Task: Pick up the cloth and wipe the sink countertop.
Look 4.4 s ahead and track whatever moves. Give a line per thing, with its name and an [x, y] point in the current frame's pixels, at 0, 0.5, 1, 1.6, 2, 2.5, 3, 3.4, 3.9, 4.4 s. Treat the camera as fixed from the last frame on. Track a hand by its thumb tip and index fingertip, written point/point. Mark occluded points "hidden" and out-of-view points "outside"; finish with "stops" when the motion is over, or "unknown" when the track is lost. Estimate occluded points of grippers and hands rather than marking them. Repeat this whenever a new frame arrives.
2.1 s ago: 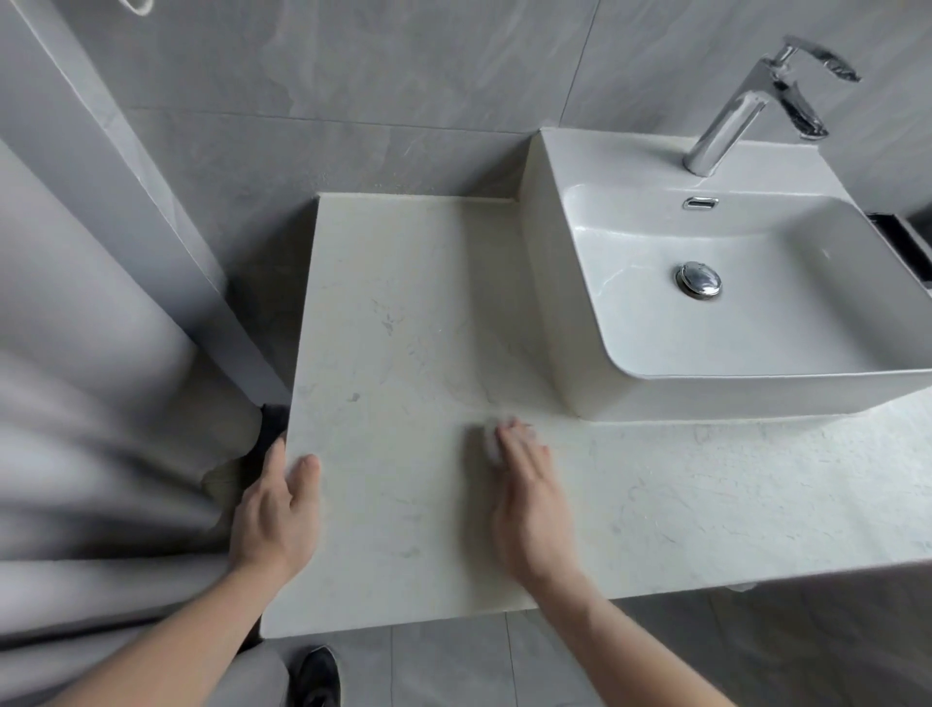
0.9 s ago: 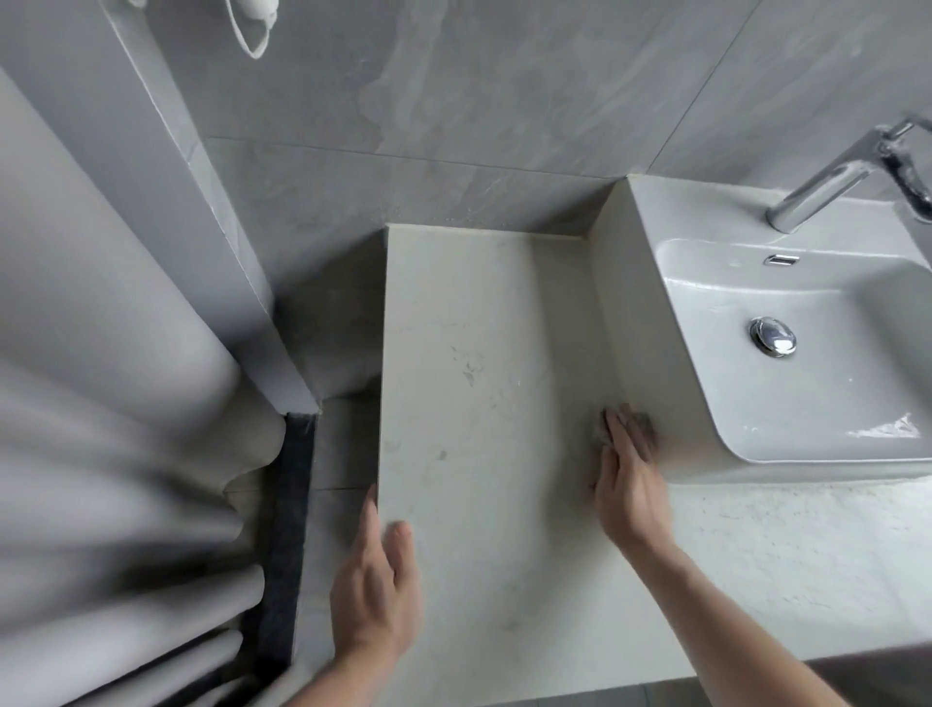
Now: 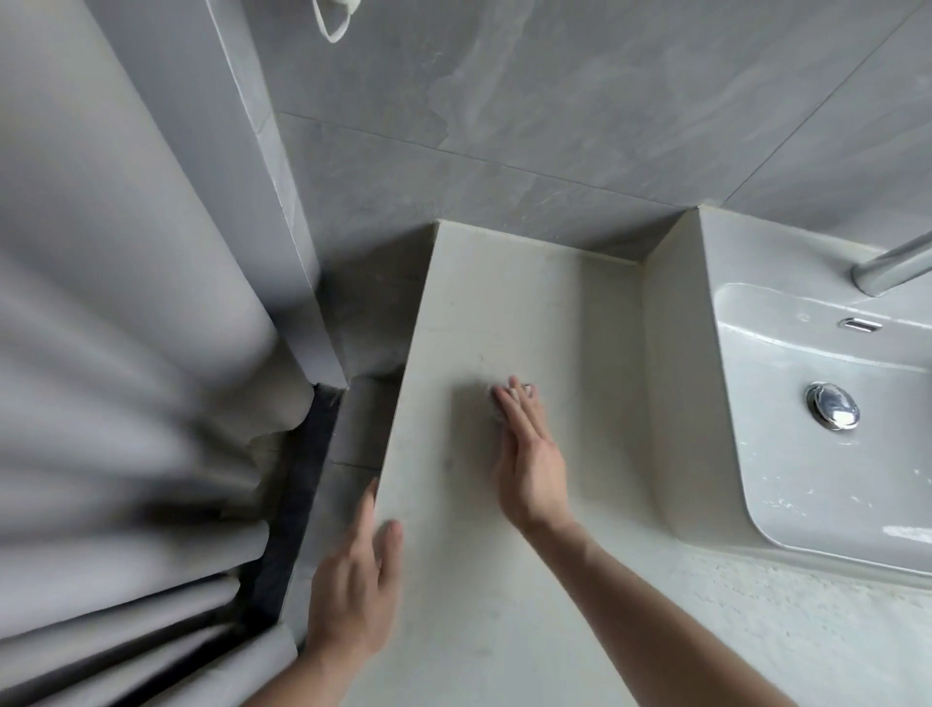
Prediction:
small gray cloth: [504, 398] [534, 385] [469, 405] [534, 355] [375, 385] [605, 336] [415, 329] [532, 311] [536, 260] [480, 260]
left hand: [399, 524]/[371, 492] [396, 521]/[369, 487] [393, 519]/[366, 484] [394, 521]/[367, 487] [395, 521]/[371, 481] [417, 459]/[384, 439] [416, 455]/[379, 432] stops
right hand: [511, 425]/[501, 391] [527, 419]/[537, 379] [477, 443]/[469, 395] [521, 381]/[540, 348] [400, 409]/[377, 377] [604, 352]/[615, 331] [420, 358]/[413, 325] [539, 342]/[535, 306] [524, 279]/[547, 258] [485, 283]/[493, 253]

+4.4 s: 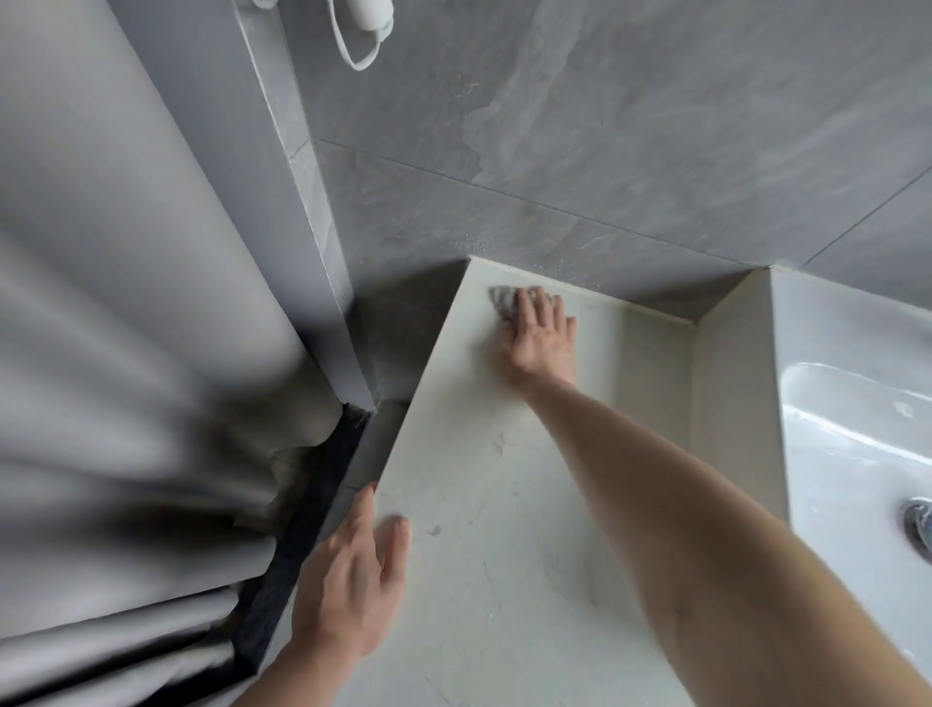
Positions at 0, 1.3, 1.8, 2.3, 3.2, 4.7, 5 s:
small gray cloth: [508, 302] [487, 309] [632, 373] [551, 395] [545, 531] [521, 307] [429, 337]
right hand: [509, 328]/[523, 295] [493, 336]/[500, 300] [619, 404]/[644, 379] [554, 429]/[568, 387] [530, 579]/[560, 514] [504, 330]/[534, 301] [409, 362]/[428, 323]

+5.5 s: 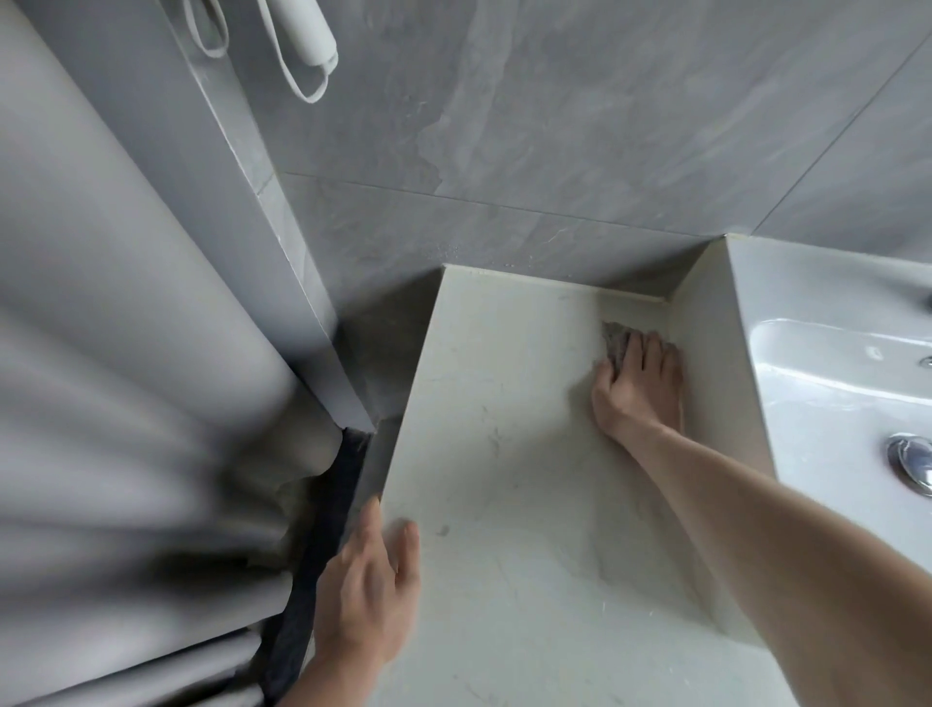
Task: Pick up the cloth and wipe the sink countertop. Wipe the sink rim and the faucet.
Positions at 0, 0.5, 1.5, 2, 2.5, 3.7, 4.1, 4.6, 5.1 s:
small gray cloth: [620, 344] [447, 387] [487, 695] outside [635, 672] outside outside outside outside
left hand: [411, 523]/[376, 496] [413, 523]/[378, 498] [387, 528]/[377, 499] [389, 527]/[375, 517] [397, 531]/[373, 500] outside/[651, 562] outside/[659, 558] outside/[690, 576] [900, 599]/[821, 517]
right hand: [607, 365]/[635, 341] [442, 426]/[449, 378] outside/[502, 665] outside outside/[664, 646] outside outside outside outside

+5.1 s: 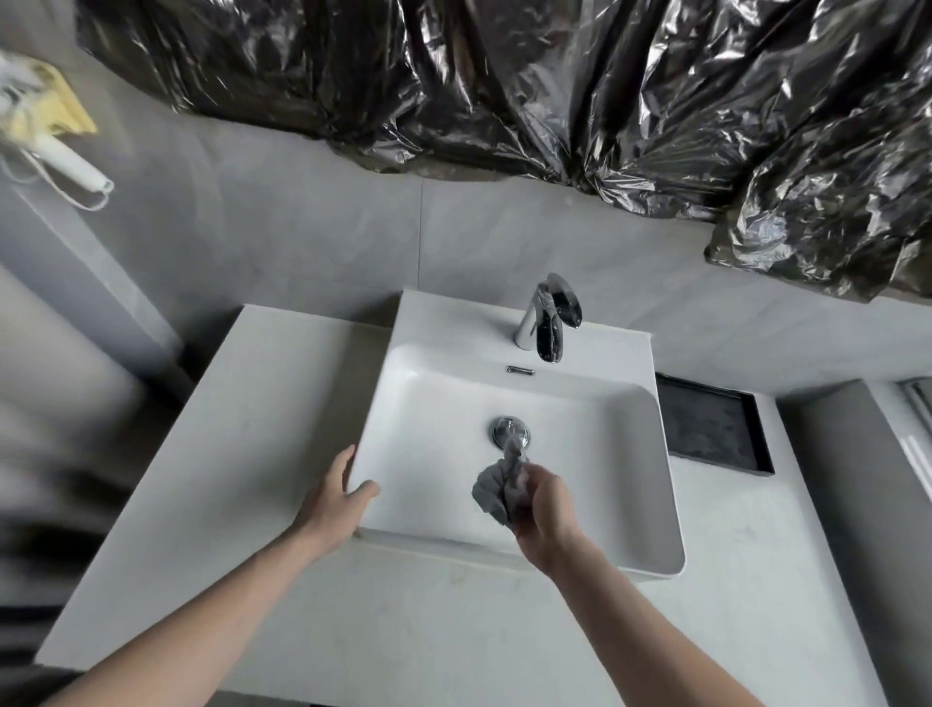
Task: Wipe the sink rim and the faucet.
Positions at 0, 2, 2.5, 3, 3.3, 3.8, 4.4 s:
small gray cloth: [502, 485] [471, 341] [588, 363] [601, 352] [609, 346] [605, 350] [551, 294]
left hand: [377, 487]/[367, 452] [366, 478]/[362, 405] [362, 476]/[352, 413] [359, 473]/[349, 418] [362, 476]/[351, 414] stops
right hand: [518, 490]/[522, 482] [494, 379]/[482, 333] [607, 397]/[595, 354] [543, 365]/[547, 333] [610, 364]/[612, 341] [612, 390]/[597, 354] [566, 303]/[541, 297]

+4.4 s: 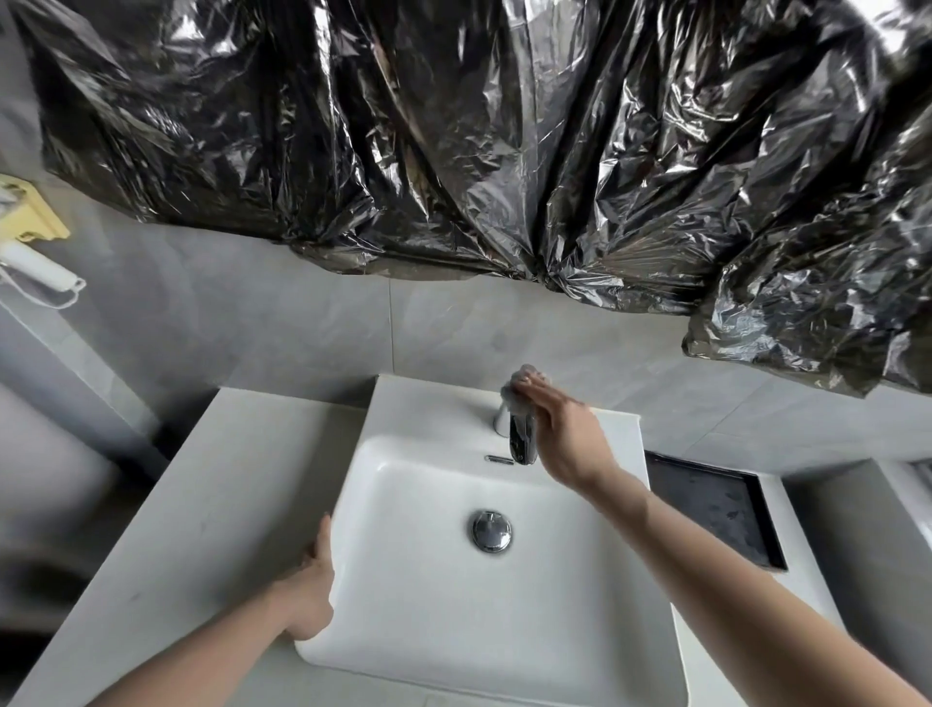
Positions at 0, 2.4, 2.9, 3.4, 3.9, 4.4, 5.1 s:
small gray cloth: [520, 391] hidden [510, 486] [510, 466] [511, 461] [577, 480] [620, 465]

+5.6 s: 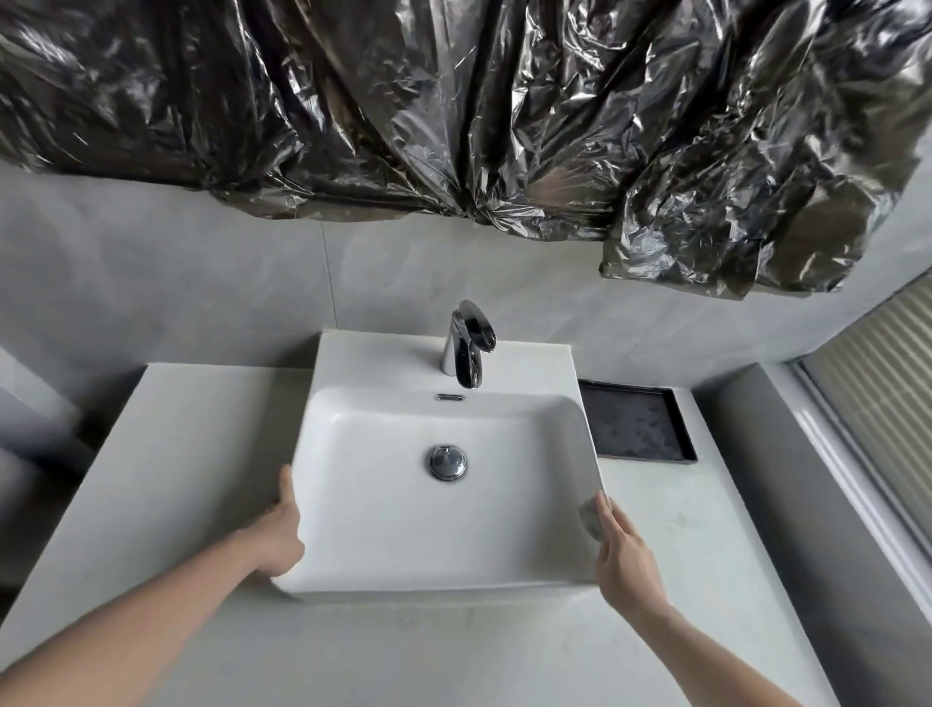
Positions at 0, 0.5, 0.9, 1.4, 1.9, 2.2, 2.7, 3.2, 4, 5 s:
small gray cloth: [591, 516] [513, 572] [346, 579] [518, 568] [284, 576] [273, 535] [306, 412] [310, 534] [538, 504] [366, 406]
left hand: [284, 535]/[287, 466] [281, 548]/[276, 487] [275, 548]/[278, 507] [279, 549]/[278, 508] [253, 549]/[276, 529] [233, 574]/[263, 558] [249, 539]/[289, 496] [279, 538]/[282, 495] [268, 534]/[299, 500] [275, 524]/[300, 495]
right hand: [615, 544]/[594, 495] [527, 596]/[506, 587] [364, 581]/[352, 581] [535, 564]/[530, 581] [302, 579]/[288, 588] [270, 529]/[273, 504] [306, 423]/[300, 428] [332, 550]/[308, 525] [546, 541]/[540, 509] [353, 414]/[383, 406]

